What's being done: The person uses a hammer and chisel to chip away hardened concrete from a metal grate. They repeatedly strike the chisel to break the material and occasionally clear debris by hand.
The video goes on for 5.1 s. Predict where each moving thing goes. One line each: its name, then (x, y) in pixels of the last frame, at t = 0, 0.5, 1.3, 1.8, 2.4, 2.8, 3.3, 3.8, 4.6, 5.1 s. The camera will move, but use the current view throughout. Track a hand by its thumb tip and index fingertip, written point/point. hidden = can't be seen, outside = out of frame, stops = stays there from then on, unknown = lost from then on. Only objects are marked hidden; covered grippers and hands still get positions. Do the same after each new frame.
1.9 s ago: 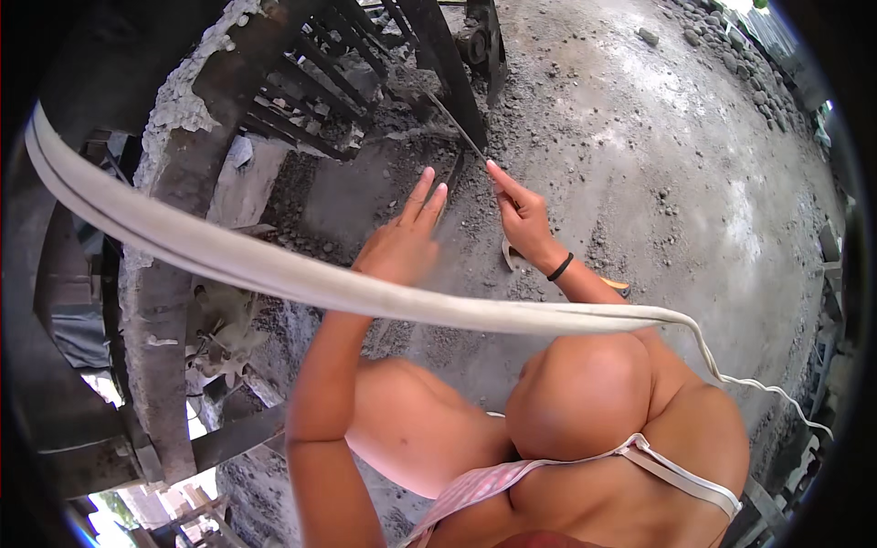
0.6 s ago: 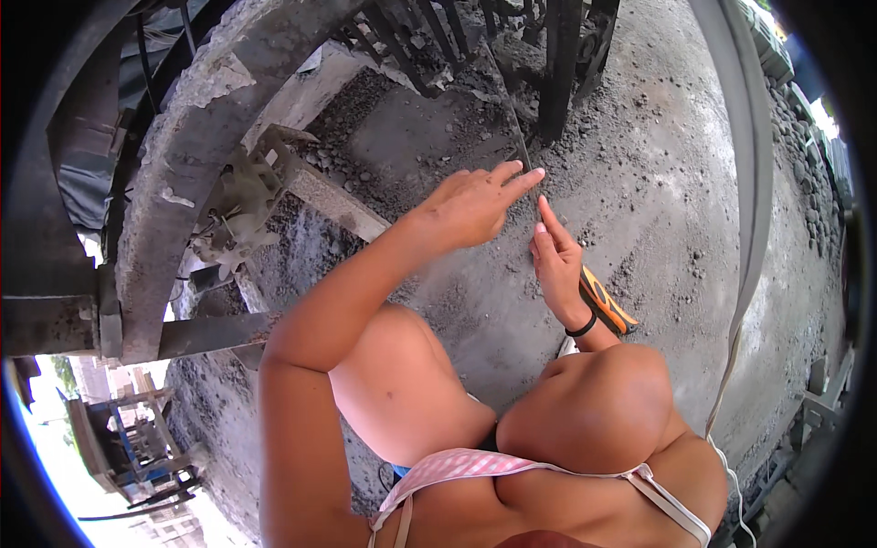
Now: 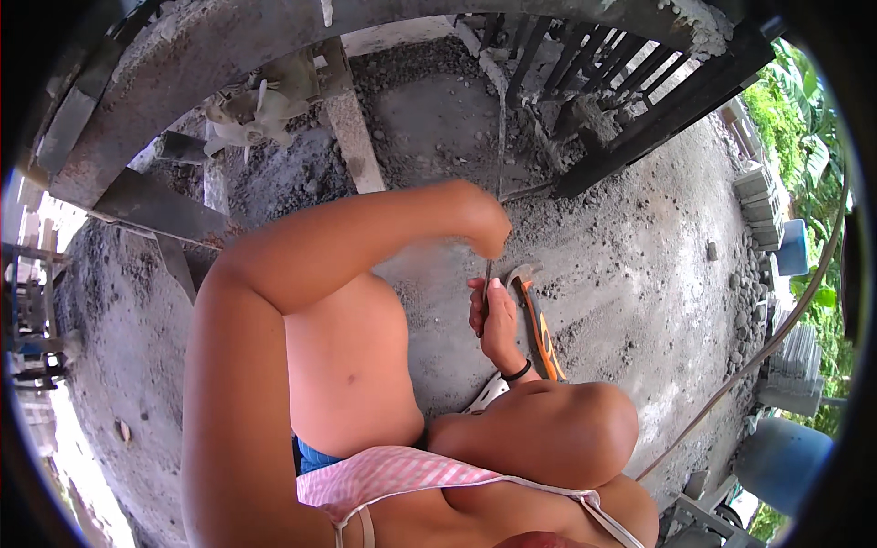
long thin metal chisel rod: (499, 185) (513, 157) (495, 154) (516, 139) (496, 100) (470, 104) (498, 101) (492, 118) (481, 118) (461, 97)
left hand: (475, 242)/(489, 233) (454, 204)/(477, 190) (460, 261)/(475, 231) (486, 247)/(478, 198) (478, 192)/(479, 169) (469, 161)/(478, 161) (481, 183)/(479, 154) (471, 187)/(477, 167) (448, 234)/(461, 191) (453, 152)/(476, 156)
right hand: (495, 279)/(471, 280) (511, 224)/(492, 237) (497, 185)/(480, 204) (502, 192)/(483, 216) (498, 140)/(476, 159) (488, 119)/(467, 135) (496, 125)/(480, 142) (497, 132)/(474, 150) (474, 166)/(460, 188) (479, 119)/(465, 140)

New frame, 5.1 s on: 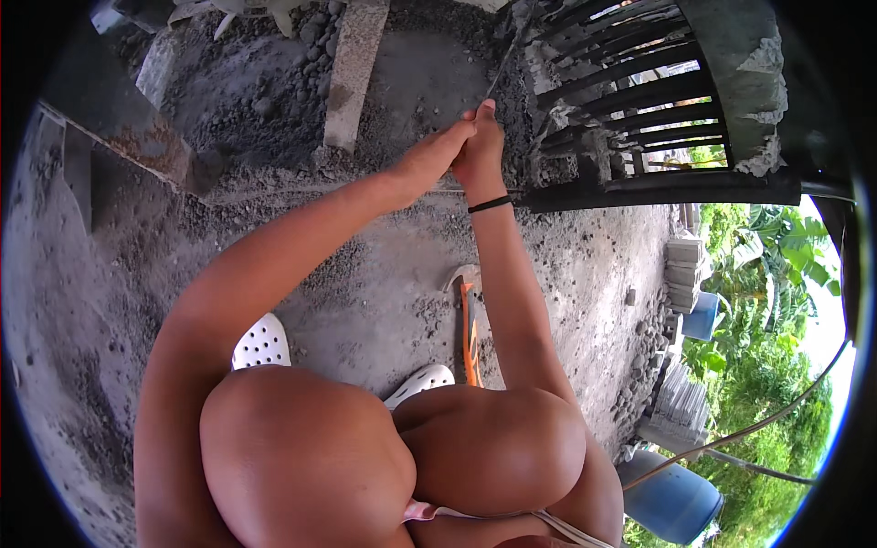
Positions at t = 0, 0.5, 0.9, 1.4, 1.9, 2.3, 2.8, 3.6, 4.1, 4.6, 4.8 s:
long thin metal chisel rod: (497, 75) (519, 80) (489, 75) (471, 131) (468, 86) (517, 33) (517, 51) (522, 62) (517, 91) (533, 82) (516, 118)
left hand: (475, 129)/(482, 141) (473, 127)/(475, 125) (458, 120)/(467, 149) (430, 183)/(442, 201) (456, 162)/(476, 154) (537, 121)/(535, 99) (529, 123)/(537, 117) (525, 156)/(532, 151) (533, 164)/(539, 160) (519, 171)/(526, 164) (508, 168)/(518, 170)
right hand: (496, 104)/(471, 119) (504, 105)/(474, 113) (490, 103)/(463, 114) (449, 166)/(430, 174) (493, 157)/(492, 125) (540, 129)/(545, 81) (532, 123)/(543, 81) (531, 163)/(546, 123) (529, 164)/(535, 137) (525, 167)/(550, 132) (517, 184)/(527, 157)

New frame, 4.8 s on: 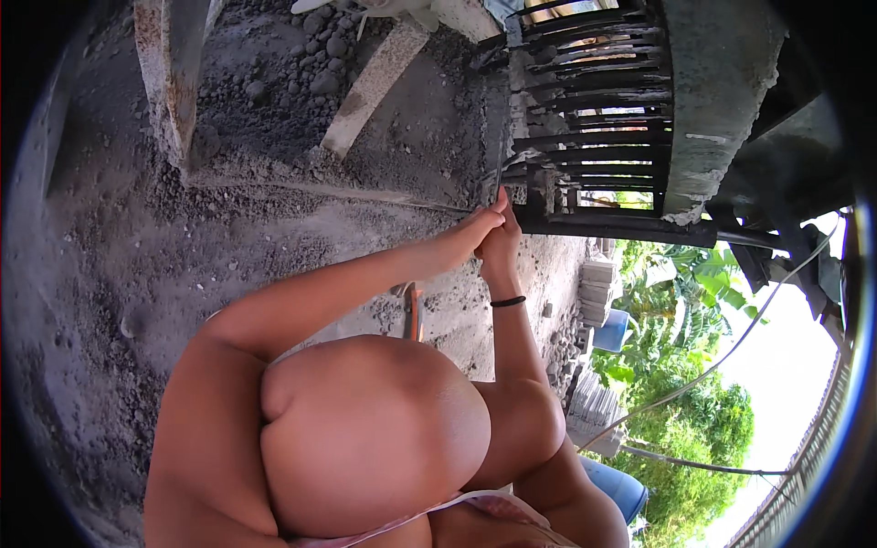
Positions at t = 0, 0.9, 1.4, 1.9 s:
long thin metal chisel rod: (502, 158) (519, 158) (525, 125) (517, 115)
left hand: (502, 205)/(496, 203) (526, 226)/(519, 190) (523, 178)/(515, 154) (516, 158)/(508, 135)
right hand: (486, 211)/(496, 189) (504, 255)/(513, 217) (484, 204)/(500, 176) (493, 167)/(503, 138)

